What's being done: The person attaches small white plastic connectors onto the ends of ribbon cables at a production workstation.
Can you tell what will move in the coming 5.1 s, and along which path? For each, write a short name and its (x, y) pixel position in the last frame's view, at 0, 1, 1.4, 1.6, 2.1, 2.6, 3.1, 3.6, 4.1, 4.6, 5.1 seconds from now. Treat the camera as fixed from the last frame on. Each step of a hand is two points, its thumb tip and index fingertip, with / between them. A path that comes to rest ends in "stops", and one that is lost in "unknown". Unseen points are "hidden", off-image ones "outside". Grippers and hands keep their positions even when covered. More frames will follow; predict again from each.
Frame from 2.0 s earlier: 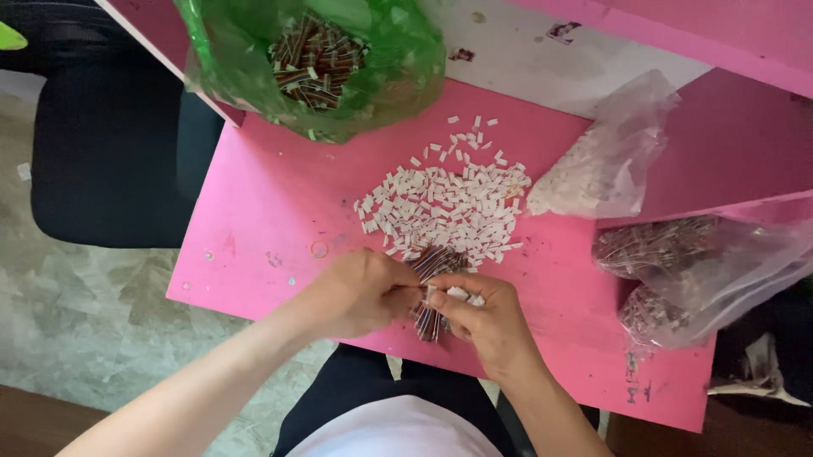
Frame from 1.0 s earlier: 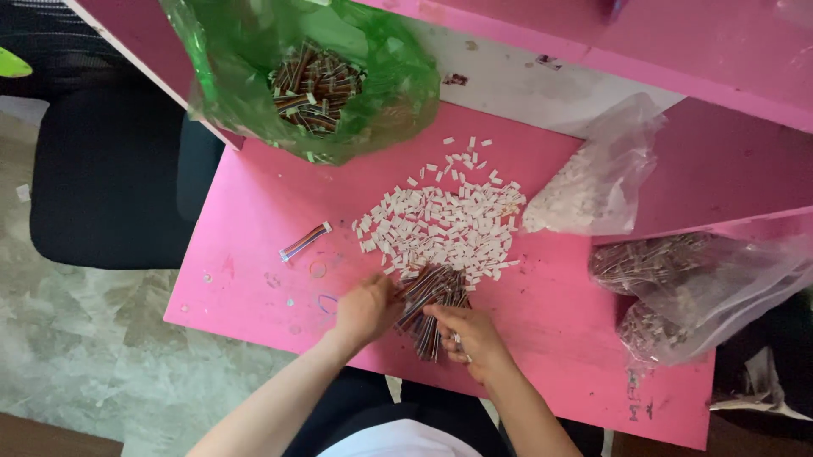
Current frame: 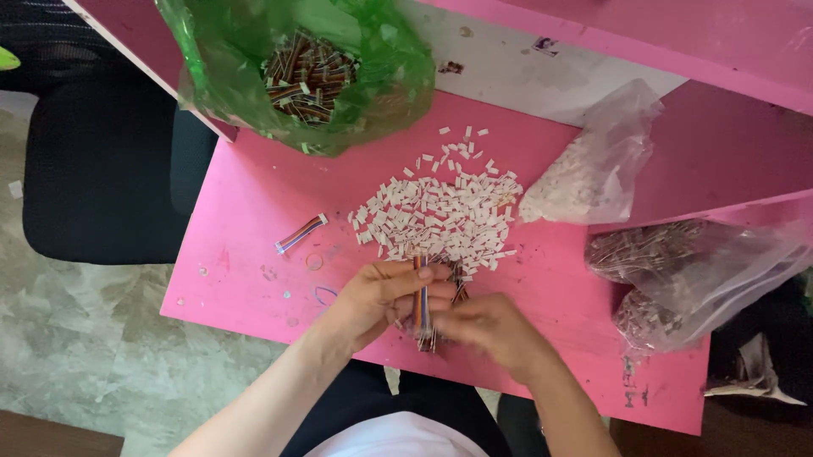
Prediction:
multicolored ribbon cable: (422, 300) (425, 337) (400, 305) (382, 299) (406, 324) (407, 309) (412, 319) (385, 323) (386, 320) (384, 319) (415, 305)
handful of white plastic connectors: hidden (488, 324) (461, 293) (466, 293) (451, 323) (464, 327) (473, 333) (477, 336) (479, 335) (478, 334) (473, 306)
left hand: (421, 271)/(442, 273) (449, 305)/(463, 319) (416, 279)/(433, 285) (393, 278)/(407, 285) (414, 322)/(422, 334) (416, 304)/(430, 310) (419, 319)/(427, 327) (417, 320)/(414, 337) (418, 317)/(416, 334) (416, 315)/(412, 331) (420, 310)/(414, 322)
right hand: (445, 317)/(433, 316) (462, 279)/(444, 284) (473, 264)/(444, 253) (462, 268)/(443, 259) (443, 284)/(425, 293) (443, 304)/(428, 301) (445, 316)/(429, 306) (452, 315)/(437, 306) (452, 311)/(436, 303) (450, 310)/(437, 300) (442, 306)/(435, 297)

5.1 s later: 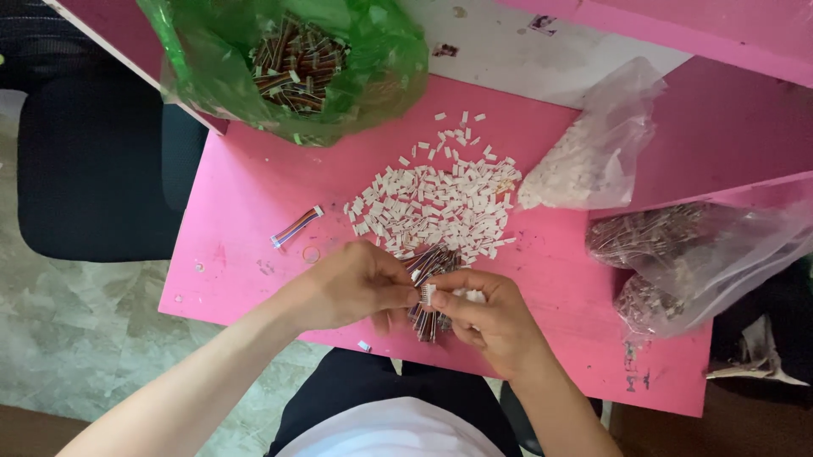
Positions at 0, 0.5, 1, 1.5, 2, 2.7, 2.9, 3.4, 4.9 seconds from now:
multicolored ribbon cable: (409, 297) (416, 296) (404, 279) (315, 218) stops
multicolored ribbon cable: hidden hidden hidden hidden (426, 262) (424, 320) (418, 305) (422, 286) (393, 310)
handful of white plastic connectors: (470, 296) (471, 299) (457, 289) (490, 309) hidden hidden hidden (485, 295) (495, 331)
left hand: (416, 301)/(410, 314) (411, 303)/(407, 308) (399, 291)/(394, 297) (404, 312)/(390, 295) (422, 281)/(434, 279) (447, 294)/(460, 300) (445, 282)/(456, 293) (433, 278)/(445, 290) (423, 301)/(429, 314)
right hand: (438, 296)/(431, 288) (438, 299)/(432, 289) (427, 288)/(423, 280) (479, 271)/(465, 274) (431, 297)/(431, 315) (460, 270)/(448, 277) (460, 265)/(449, 270) (482, 269)/(447, 252) (465, 295)/(450, 285)

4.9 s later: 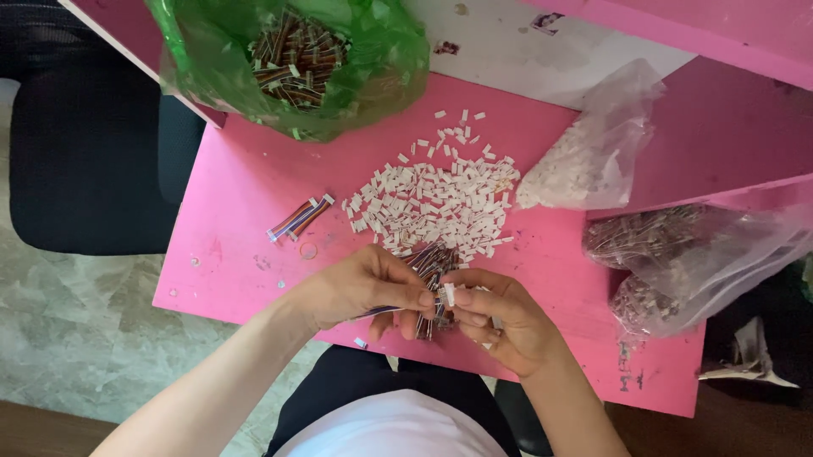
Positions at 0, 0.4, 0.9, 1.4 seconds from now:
multicolored ribbon cable: (391, 308) (391, 307) (388, 308) (419, 294)
handful of white plastic connectors: (493, 330) (491, 331) (488, 326) (478, 292)

